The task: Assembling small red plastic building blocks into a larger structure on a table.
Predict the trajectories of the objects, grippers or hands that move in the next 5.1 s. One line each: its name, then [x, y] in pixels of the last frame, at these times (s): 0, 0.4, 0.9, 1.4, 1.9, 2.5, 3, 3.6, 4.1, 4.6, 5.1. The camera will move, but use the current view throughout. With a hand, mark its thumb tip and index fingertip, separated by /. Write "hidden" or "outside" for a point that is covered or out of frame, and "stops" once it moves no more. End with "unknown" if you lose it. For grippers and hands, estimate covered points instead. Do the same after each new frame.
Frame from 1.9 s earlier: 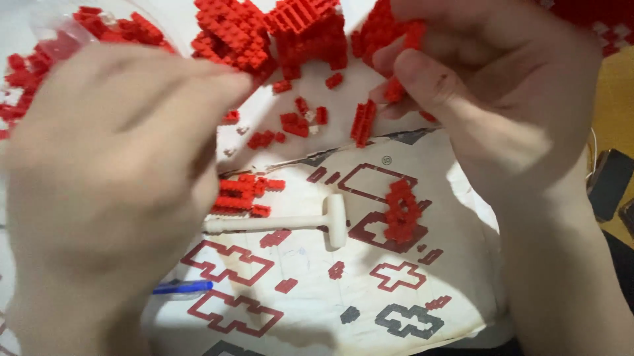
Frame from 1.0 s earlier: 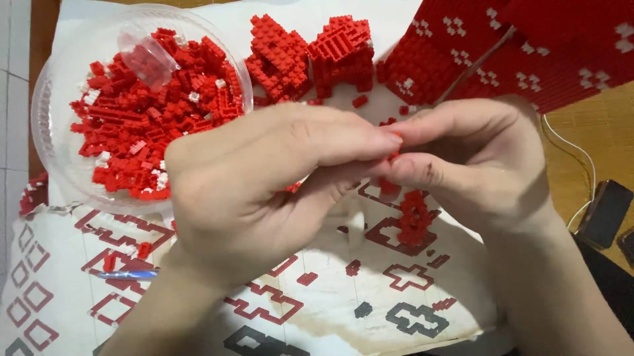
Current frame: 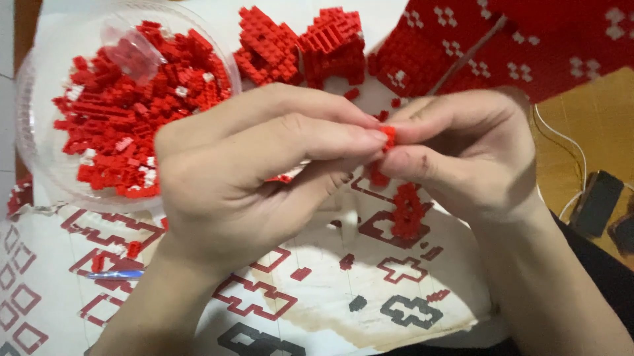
small red block frame assembly: [383, 148] [385, 146] [431, 90] [436, 88] [428, 79] [382, 138] [378, 150] [424, 83] [369, 141] stops
red cross-shaped block ring: [407, 211] [407, 211] [408, 199] [364, 185] stops
left hand: [370, 139]/[373, 138] [366, 177]/[393, 175] [391, 242]/[414, 226] [273, 180]/[304, 162] [253, 179]/[283, 172] [365, 151]/[363, 116] [364, 153]/[363, 125] [306, 185]/[302, 189] [351, 148]/[365, 120] [350, 151]/[355, 125] [354, 160]/[350, 133]
right hand: [389, 168]/[389, 134] [379, 161]/[381, 132] [396, 101]/[396, 89] [404, 88]/[400, 71] [406, 81]/[399, 64] [390, 144]/[383, 119] [392, 165]/[392, 137] [431, 87]/[427, 65] [388, 151]/[385, 125] [385, 151]/[381, 131] [381, 158]/[371, 139]

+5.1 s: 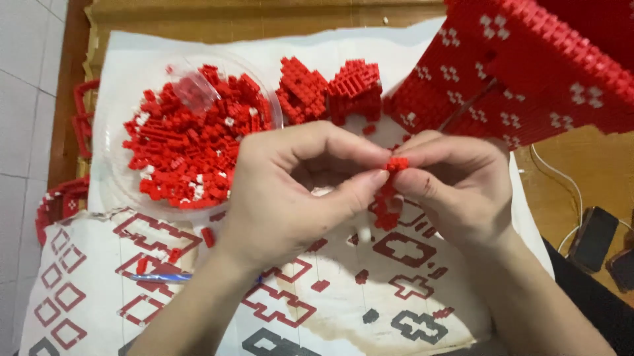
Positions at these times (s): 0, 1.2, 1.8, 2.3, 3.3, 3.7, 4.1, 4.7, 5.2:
small red block frame assembly: [395, 170] [433, 113] [428, 124] [421, 129] [447, 107] [429, 119] [391, 138] [386, 141] [380, 149]
left hand: [384, 181]/[383, 160] [355, 209]/[374, 188] [301, 202]/[331, 184] [295, 228]/[323, 202] [349, 174]/[362, 139] [237, 132]/[277, 111] [218, 164]/[229, 121] [155, 103]/[187, 91] [206, 139]/[222, 112]
right hand: [401, 181]/[393, 165] [442, 113]/[436, 103] [436, 124]/[424, 111] [424, 133]/[418, 109] [457, 111]/[462, 98] [434, 123]/[455, 117] [397, 145]/[405, 120] [392, 153]/[400, 124] [388, 162]/[394, 130]

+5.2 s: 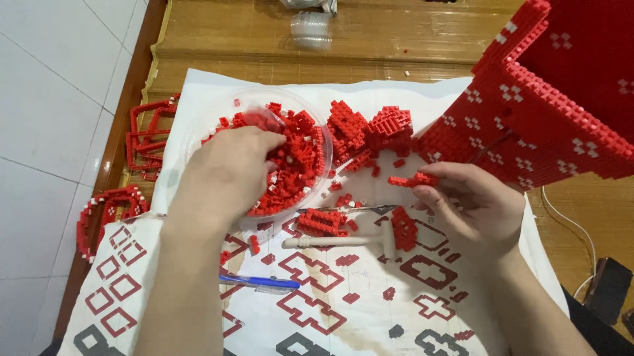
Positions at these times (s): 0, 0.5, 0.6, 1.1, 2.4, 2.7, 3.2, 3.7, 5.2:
small red block frame assembly: [413, 181] [412, 179] [413, 179] [414, 178] [404, 191] [401, 195] [402, 193] [423, 179] [429, 189]
left hand: [265, 161]/[279, 140] [262, 154]/[277, 139] [265, 154]/[277, 132] [258, 151]/[280, 133] [388, 199]/[395, 175] [384, 196]/[398, 182] [387, 194]/[396, 186] [417, 197]/[415, 188] [266, 168]/[271, 145]
right hand: [419, 193]/[426, 166] [420, 192]/[427, 166] [419, 191]/[426, 166] [418, 192]/[426, 166] [406, 210]/[422, 174] [404, 211]/[420, 178] [402, 214]/[418, 179] [431, 179]/[437, 158] [439, 182]/[420, 162]

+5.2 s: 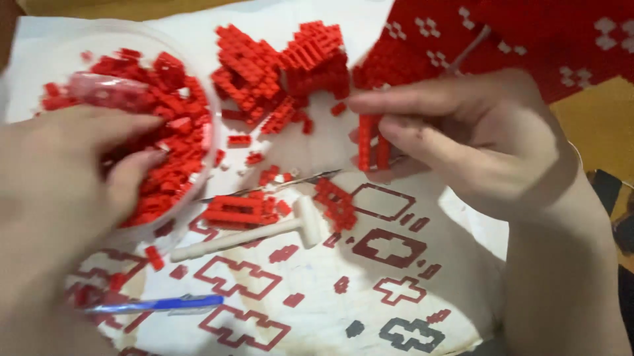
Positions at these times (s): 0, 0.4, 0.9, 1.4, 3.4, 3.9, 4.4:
small red block frame assembly: [373, 141] [372, 153] [384, 129] [384, 125] [369, 108] [395, 72] [371, 82]
small clear plastic bag: [111, 93] [111, 93] [111, 93] [111, 93] [120, 93] [122, 75] [122, 75]
left hand: [155, 145]/[156, 111] [145, 144]/[169, 131] [130, 123]/[141, 109] [133, 138]/[145, 118] [91, 113]/[122, 84] [148, 153]/[153, 122] [139, 136]/[148, 123]
right hand: [387, 128]/[358, 103] [388, 138]/[363, 108] [374, 149]/[370, 86] [393, 136]/[405, 83] [348, 126]/[349, 96] [377, 82]/[383, 65] [374, 102]/[392, 67]

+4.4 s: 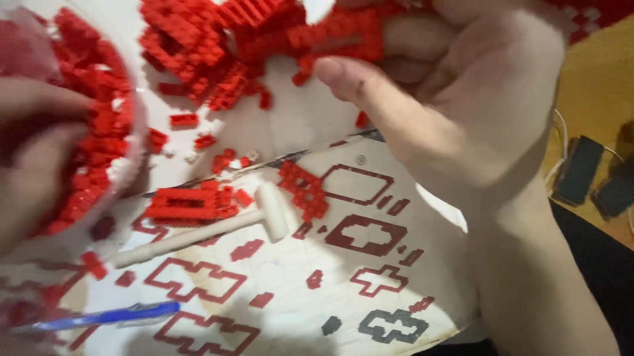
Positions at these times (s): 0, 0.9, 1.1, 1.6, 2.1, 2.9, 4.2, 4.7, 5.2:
small red block frame assembly: [337, 40] [272, 102] [255, 116] [244, 99] [319, 42] [264, 58] [314, 116] [359, 1] [362, 16]
left hand: [75, 124]/[83, 107] outside/[10, 26] outside [8, 33]/outside unknown
right hand: [343, 66]/[362, 19] [295, 128]/[245, 134] [235, 167]/[236, 156] [230, 153]/[229, 138] [288, 109]/[285, 83] [330, 88]/[295, 33] [310, 151]/[371, 72] [350, 22]/outside [399, 23]/outside

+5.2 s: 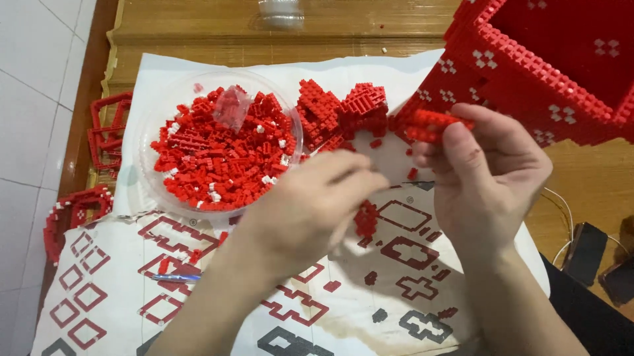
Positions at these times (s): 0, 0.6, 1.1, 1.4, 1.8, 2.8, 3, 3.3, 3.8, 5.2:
small red block frame assembly: [436, 126] [414, 160] [417, 161] [416, 160] [413, 157] [425, 148] [419, 149] [419, 152] [421, 155] [411, 167]
left hand: [366, 195]/[381, 179] [383, 176]/[397, 169] [389, 177]/[387, 156] [388, 176]/[391, 165] [390, 174]/[368, 139] [391, 167]/[384, 149] [391, 164]/[382, 143] [390, 167]/[386, 154] [383, 161]/[381, 149] [378, 182]/[350, 133]
right hand: [452, 131]/[453, 115] [430, 159]/[434, 144] [430, 163]/[432, 143] [429, 162]/[434, 146] [432, 157]/[440, 145] [432, 152]/[440, 139] [432, 155]/[440, 141] [429, 156]/[438, 142] [432, 159]/[441, 145] [432, 169]/[444, 156]

